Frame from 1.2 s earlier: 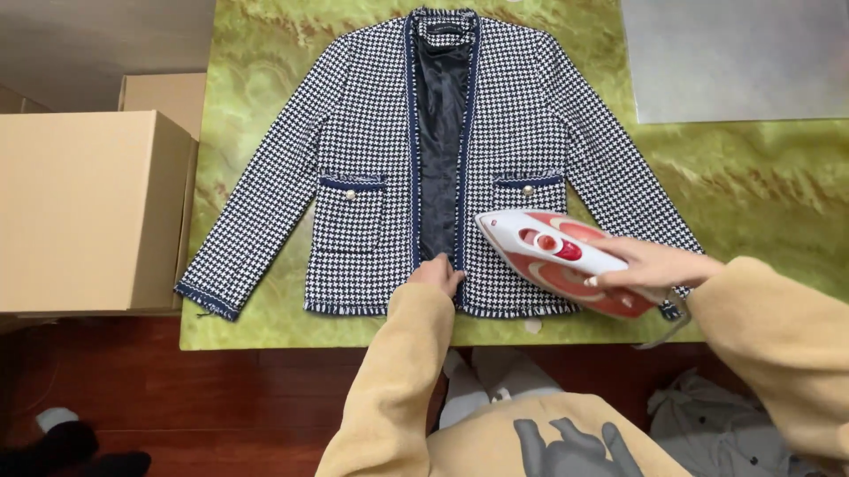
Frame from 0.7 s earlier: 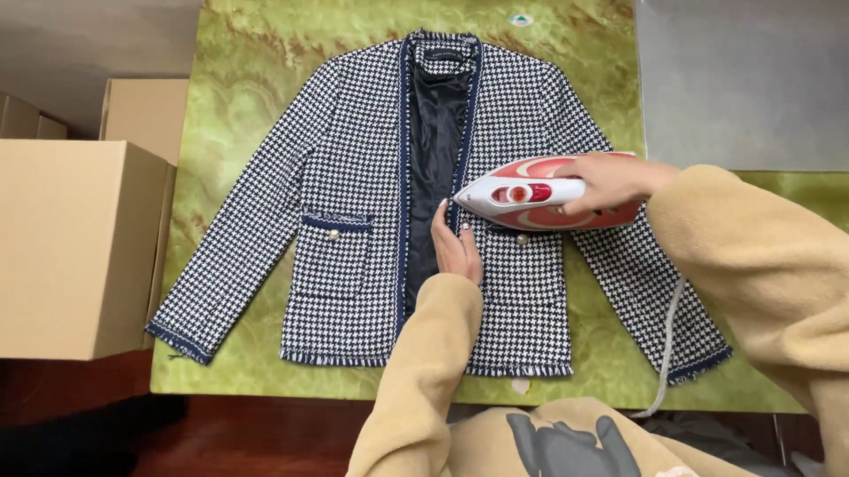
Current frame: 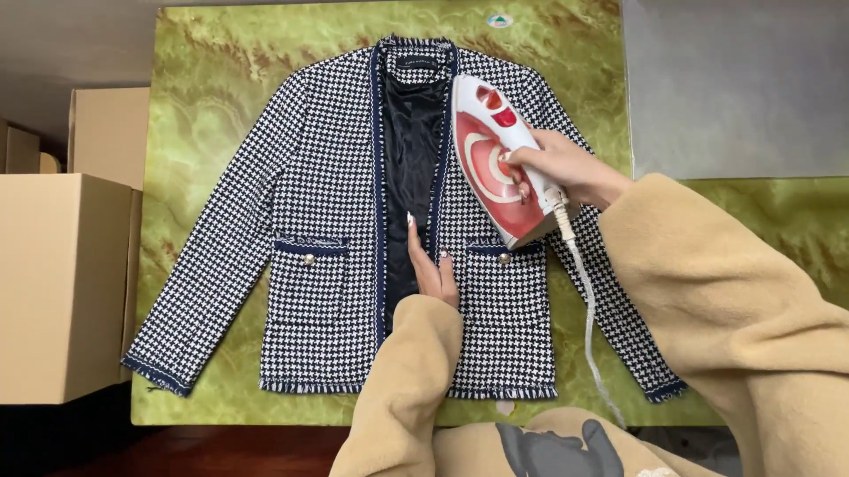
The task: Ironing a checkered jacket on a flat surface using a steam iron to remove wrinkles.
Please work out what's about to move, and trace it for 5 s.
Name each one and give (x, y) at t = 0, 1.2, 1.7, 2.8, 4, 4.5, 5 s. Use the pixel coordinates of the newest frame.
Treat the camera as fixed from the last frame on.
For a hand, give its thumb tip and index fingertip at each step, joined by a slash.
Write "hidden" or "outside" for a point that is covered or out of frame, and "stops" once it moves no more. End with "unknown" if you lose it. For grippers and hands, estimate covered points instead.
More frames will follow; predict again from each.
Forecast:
red and white steam iron: (504, 162) (479, 129) (476, 132) (486, 112) (488, 93) (476, 206) (493, 152)
left hand: (442, 254)/(410, 223) (469, 248)/(438, 203) (467, 251)/(435, 206) (468, 249)/(438, 203) (468, 248)/(435, 201) (445, 245)/(415, 202) (461, 248)/(449, 207)
right hand: (508, 158)/(506, 159) (478, 106)/(478, 114) (480, 111)/(480, 123) (491, 92)/(493, 97) (490, 66)/(491, 75) (480, 196)/(482, 199) (494, 137)/(496, 144)

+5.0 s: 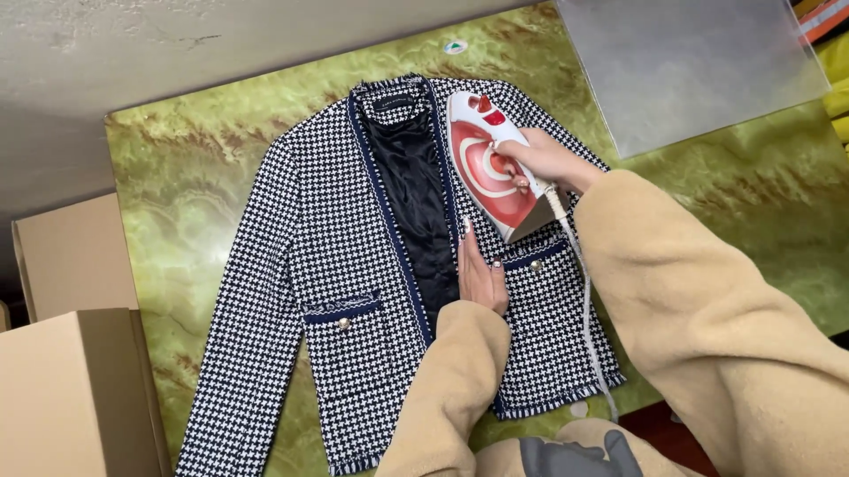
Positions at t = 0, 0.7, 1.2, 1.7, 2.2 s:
red and white steam iron: (497, 166) (604, 279) (527, 310) (576, 412) (525, 339)
left hand: (495, 265)/(470, 229) (470, 250)/(457, 220) (454, 264)/(441, 232) (458, 264)/(448, 236) (459, 285)/(441, 253)
right hand: (495, 152)/(498, 158) (619, 265)/(615, 269) (520, 310)/(517, 292) (588, 426)/(579, 417) (525, 345)/(519, 332)

